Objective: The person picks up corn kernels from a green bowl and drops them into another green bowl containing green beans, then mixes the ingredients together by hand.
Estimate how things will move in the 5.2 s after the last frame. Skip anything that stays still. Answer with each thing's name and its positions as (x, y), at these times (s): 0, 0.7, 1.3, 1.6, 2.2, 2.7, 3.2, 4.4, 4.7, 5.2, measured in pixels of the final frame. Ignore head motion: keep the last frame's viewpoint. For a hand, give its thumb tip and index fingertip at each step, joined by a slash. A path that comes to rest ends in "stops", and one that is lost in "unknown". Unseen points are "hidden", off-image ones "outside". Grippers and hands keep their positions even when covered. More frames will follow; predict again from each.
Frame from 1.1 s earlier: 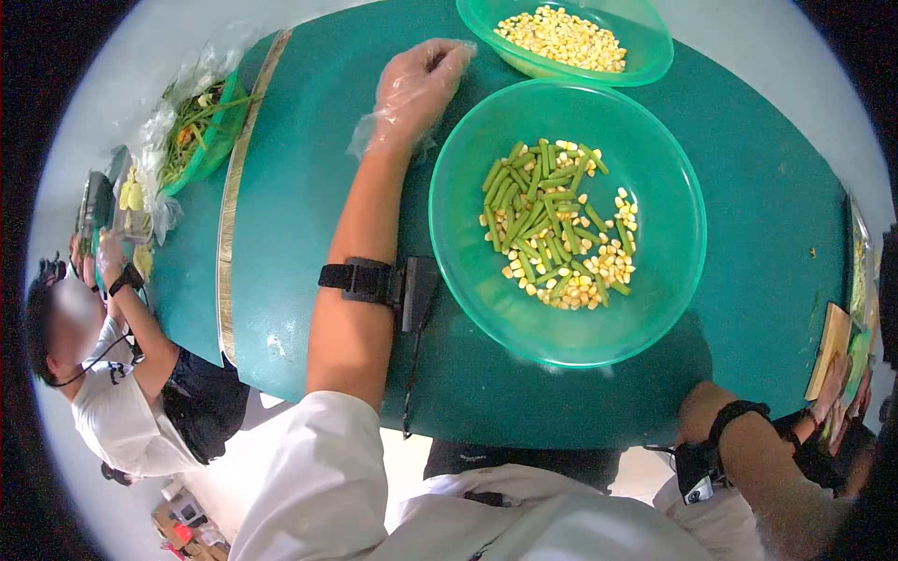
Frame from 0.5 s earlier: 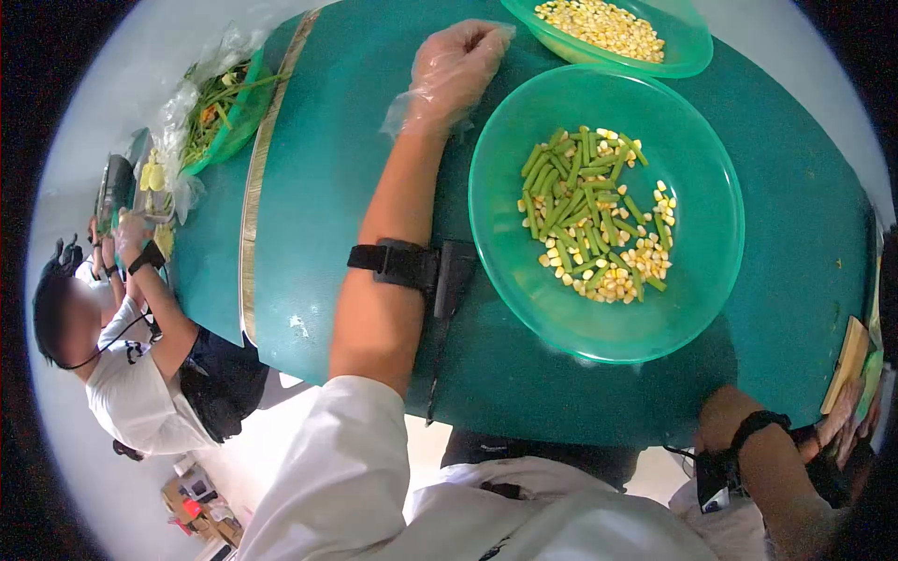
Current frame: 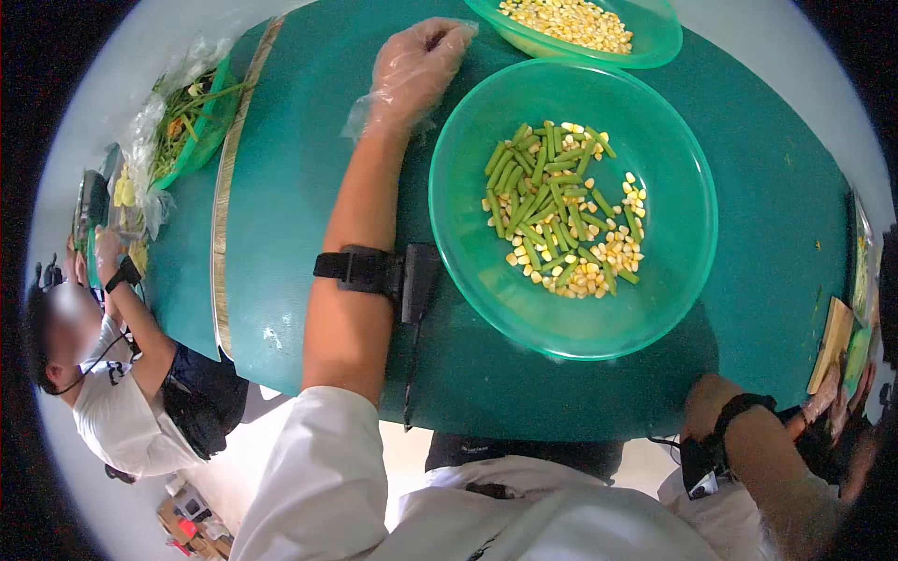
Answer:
pinch of yellow corn kernels: hidden hidden hidden hidden hidden (573, 304) hidden (641, 34) (650, 15) hidden
right hand: (664, 523)/(637, 476) (638, 503)/(615, 462) (726, 284)/(717, 236) (583, 301)/(574, 278) (578, 295)/(581, 290) (587, 312)/(582, 307) (591, 275)/(587, 271) (653, 45)/(649, 37) (657, 24)/(657, 16) (658, 30)/(654, 16)

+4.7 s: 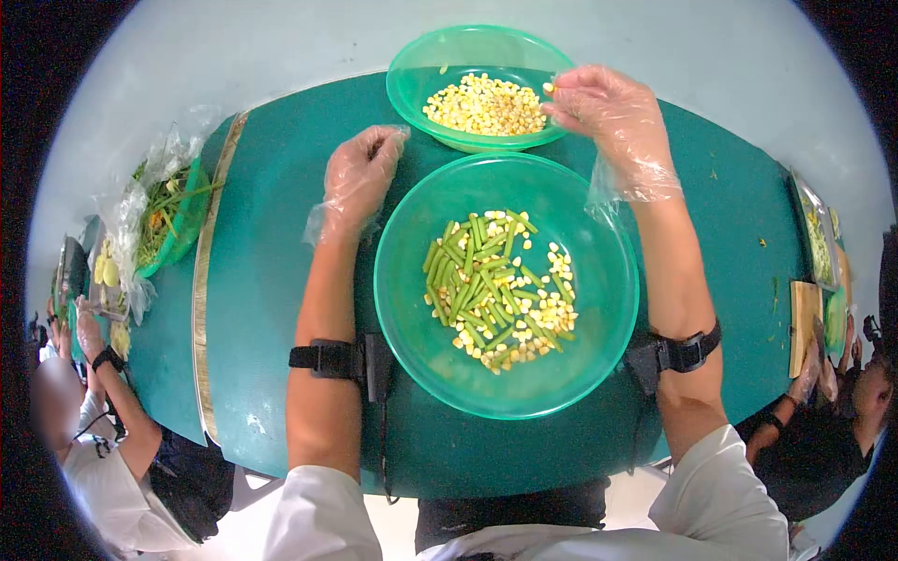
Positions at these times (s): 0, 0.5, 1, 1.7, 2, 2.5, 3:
right hand: (555, 95)/(555, 87) (557, 100)/(555, 86) (548, 101)/(543, 92) (554, 495)/(556, 478) (600, 521)/(611, 494) (614, 467)/(628, 435) (507, 296)/(469, 246)

